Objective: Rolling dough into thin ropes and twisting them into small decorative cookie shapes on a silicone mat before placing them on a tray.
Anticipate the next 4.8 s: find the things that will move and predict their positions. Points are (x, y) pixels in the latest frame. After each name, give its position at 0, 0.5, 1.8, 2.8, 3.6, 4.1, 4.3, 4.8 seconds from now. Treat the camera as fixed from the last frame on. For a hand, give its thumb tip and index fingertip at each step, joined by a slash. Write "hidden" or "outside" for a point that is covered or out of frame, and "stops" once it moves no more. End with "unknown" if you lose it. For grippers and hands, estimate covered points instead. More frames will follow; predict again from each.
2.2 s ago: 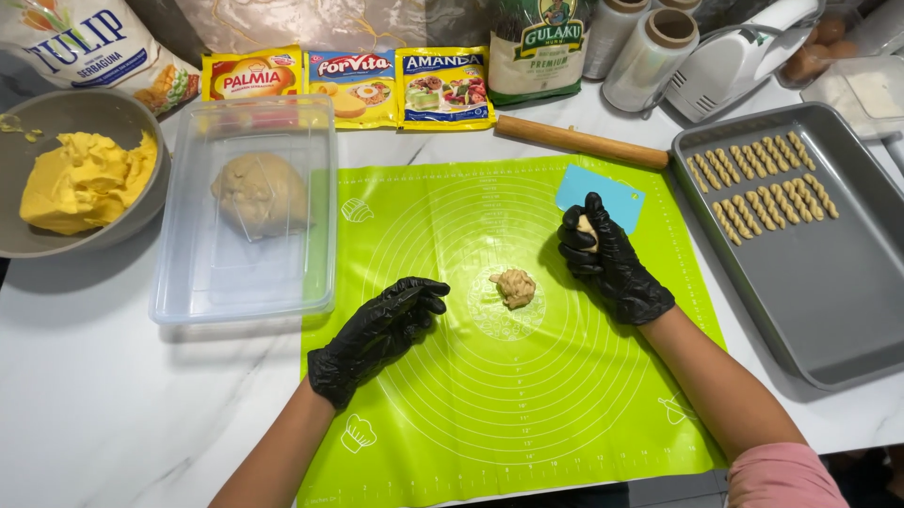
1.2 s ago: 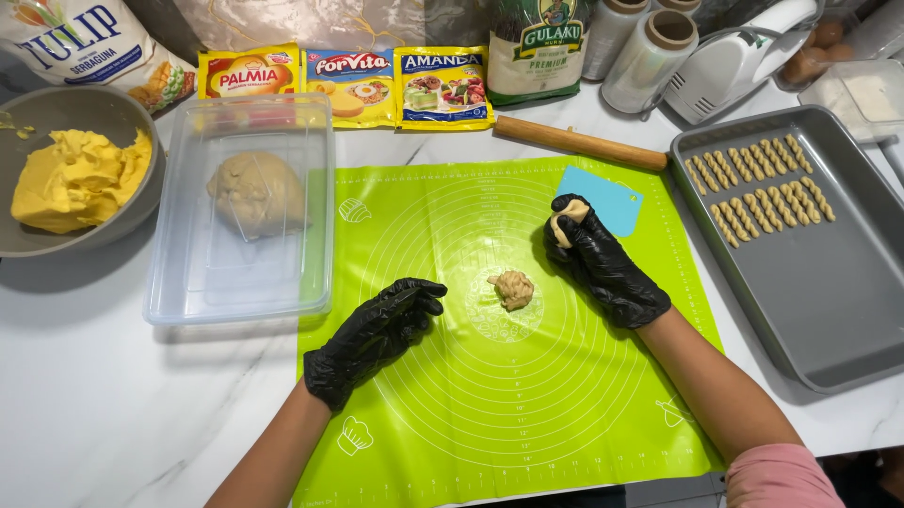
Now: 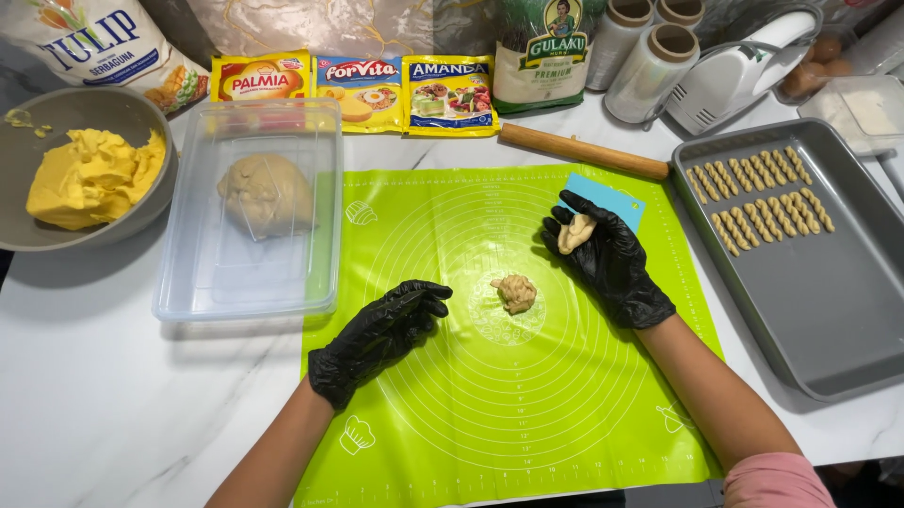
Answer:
smooth pale dough piece: (575, 233) (588, 238) (571, 232) (577, 234) (568, 228) (596, 223) (597, 222) (597, 246)
right hand: (598, 202)/(576, 219) (589, 208)/(558, 205) (589, 202)/(550, 199) (588, 210)/(553, 207) (585, 204)/(549, 193) (581, 219)/(560, 204) (581, 215)/(562, 206) (594, 203)/(593, 235)

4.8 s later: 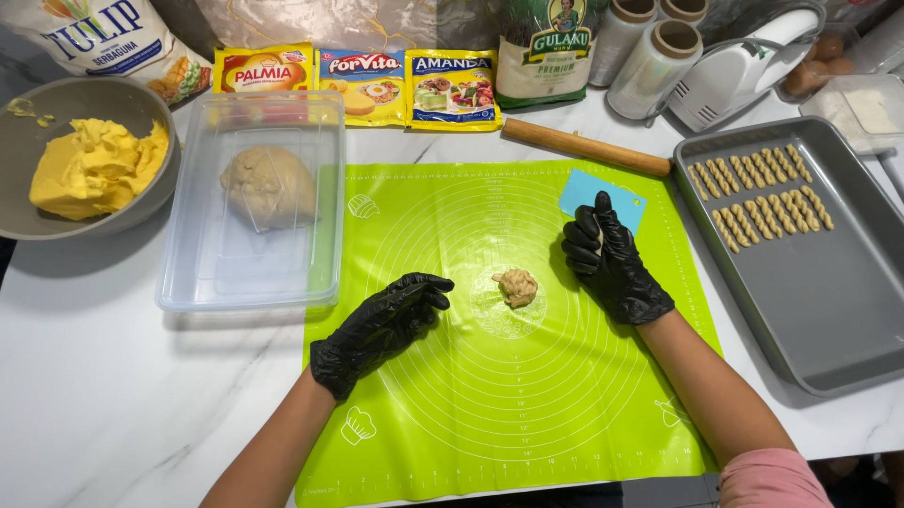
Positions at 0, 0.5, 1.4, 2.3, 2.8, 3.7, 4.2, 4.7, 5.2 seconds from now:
smooth pale dough piece: (599, 241) (584, 233) (584, 227) (569, 225) (606, 254) (601, 239) (531, 245) (529, 237) (528, 230)
rough lump of dough scraps: (517, 288) (517, 288) (517, 288) (517, 288) (517, 288) (517, 288) (517, 288) (525, 261) (533, 237)
right hand: (597, 198)/(596, 230) (584, 215)/(561, 202) (597, 207)/(570, 193) (584, 205)/(562, 186) (607, 202)/(607, 240) (603, 202)/(596, 232) (529, 246)/(516, 213) (481, 287)/(492, 281) (540, 215)/(516, 212)

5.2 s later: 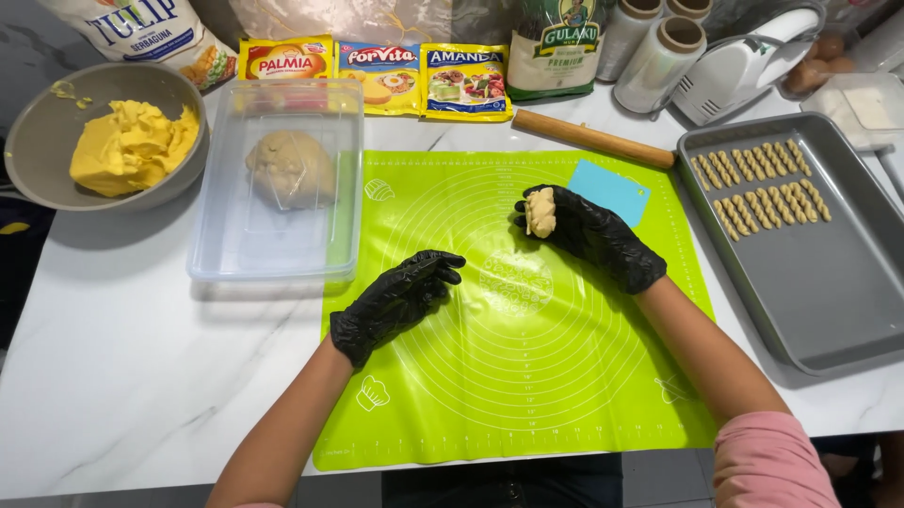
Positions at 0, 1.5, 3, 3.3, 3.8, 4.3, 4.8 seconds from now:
smooth pale dough piece: (540, 212) (580, 214) (584, 198) (592, 202) (569, 199) (591, 212) (567, 201)
right hand: (551, 197)/(528, 195) (596, 190)/(564, 183) (562, 201)/(560, 183) (562, 198)/(566, 195) (585, 187)/(571, 196) (570, 195)/(578, 195) (580, 187)/(564, 177)

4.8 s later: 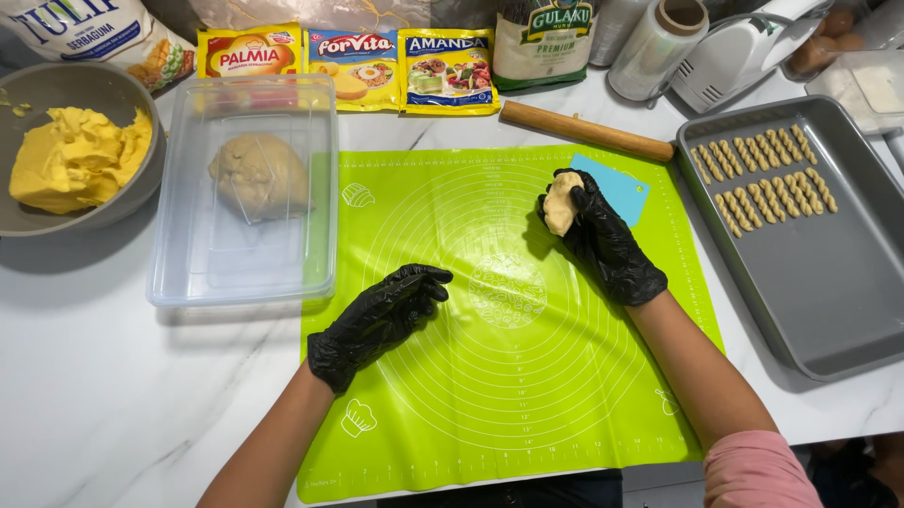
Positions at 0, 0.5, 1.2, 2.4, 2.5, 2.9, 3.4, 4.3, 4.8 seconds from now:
smooth pale dough piece: (561, 203) (586, 224) (581, 215) (595, 209) (595, 210) (585, 213) (582, 197) (590, 199) (590, 216)
right hand: (574, 189)/(557, 176) (561, 191)/(573, 218) (586, 191)/(575, 187) (596, 165)/(581, 172) (589, 155)/(567, 159) (600, 182)/(569, 164) (576, 186)/(574, 157) (578, 184)/(561, 182) (590, 189)/(567, 175)

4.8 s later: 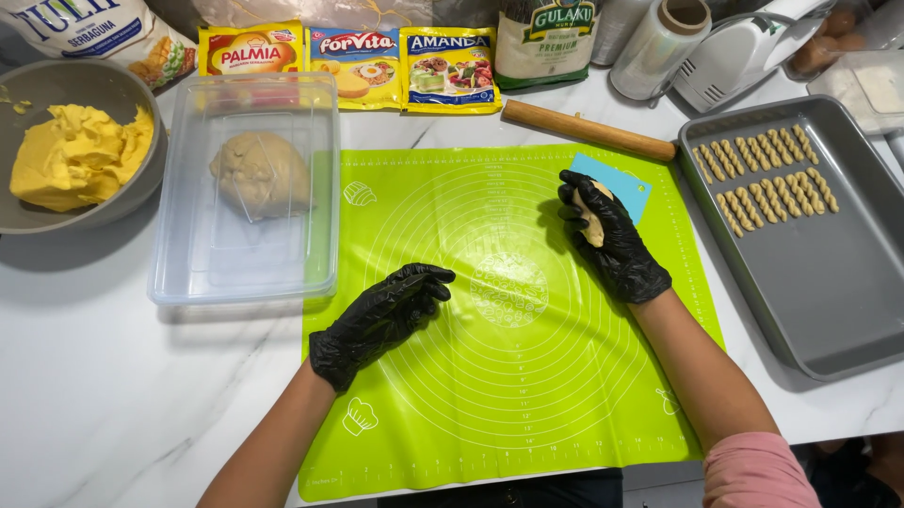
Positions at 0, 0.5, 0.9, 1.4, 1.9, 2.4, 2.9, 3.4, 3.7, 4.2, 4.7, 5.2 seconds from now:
smooth pale dough piece: (592, 216) (581, 206) (587, 196) (589, 193) (589, 199) (604, 218) (603, 227) (574, 195) (595, 202) (601, 222) (576, 202) (593, 209)
right hand: (592, 188)/(569, 174) (590, 176)/(568, 172) (602, 171)/(573, 157) (580, 186)/(563, 163) (602, 171)/(582, 189) (603, 179)/(574, 191) (599, 189)/(561, 193) (600, 174)/(570, 167) (615, 174)/(586, 182) (602, 182)/(595, 205) (607, 167)/(586, 189) (615, 177)/(584, 176)

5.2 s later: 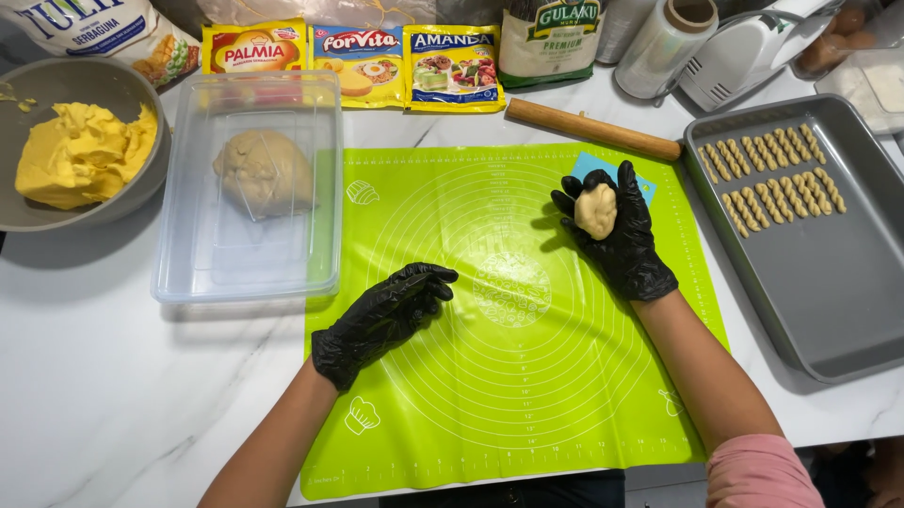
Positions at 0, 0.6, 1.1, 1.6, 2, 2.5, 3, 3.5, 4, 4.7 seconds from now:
smooth pale dough piece: (596, 210) (606, 220) (582, 195) (605, 221) (608, 234) (568, 195) (587, 215) (517, 243) (493, 271) (493, 271)
right hand: (619, 177)/(588, 176) (612, 177)/(608, 200) (605, 173)/(571, 162) (617, 172)/(604, 190) (606, 177)/(608, 208) (589, 179)/(567, 162) (599, 180)/(569, 178) (519, 257)/(512, 204) (518, 307)/(506, 223) (499, 258)/(495, 220)

